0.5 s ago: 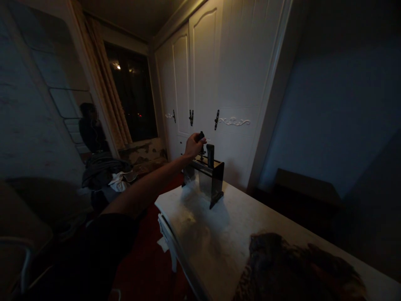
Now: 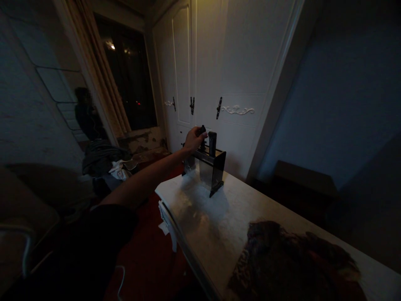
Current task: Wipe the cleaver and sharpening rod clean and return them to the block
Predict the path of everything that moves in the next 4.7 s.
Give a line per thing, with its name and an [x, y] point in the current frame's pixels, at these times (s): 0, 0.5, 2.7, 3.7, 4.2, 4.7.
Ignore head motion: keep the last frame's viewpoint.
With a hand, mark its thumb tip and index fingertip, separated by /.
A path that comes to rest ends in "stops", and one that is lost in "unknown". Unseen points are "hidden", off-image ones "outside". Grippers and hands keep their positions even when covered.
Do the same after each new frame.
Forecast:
left hand: [206, 134]/[205, 132] [206, 131]/[202, 132] [284, 243]/[286, 246] [280, 239]/[285, 243] [280, 242]/[284, 247] [210, 171]/[212, 170]

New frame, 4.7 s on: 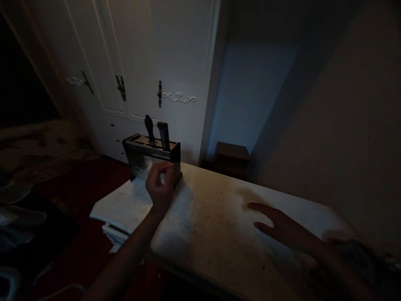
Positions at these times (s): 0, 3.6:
left hand: [169, 168]/[171, 167] [244, 215]/[248, 207]
right hand: [255, 222]/[248, 207] [342, 219]/[343, 214]

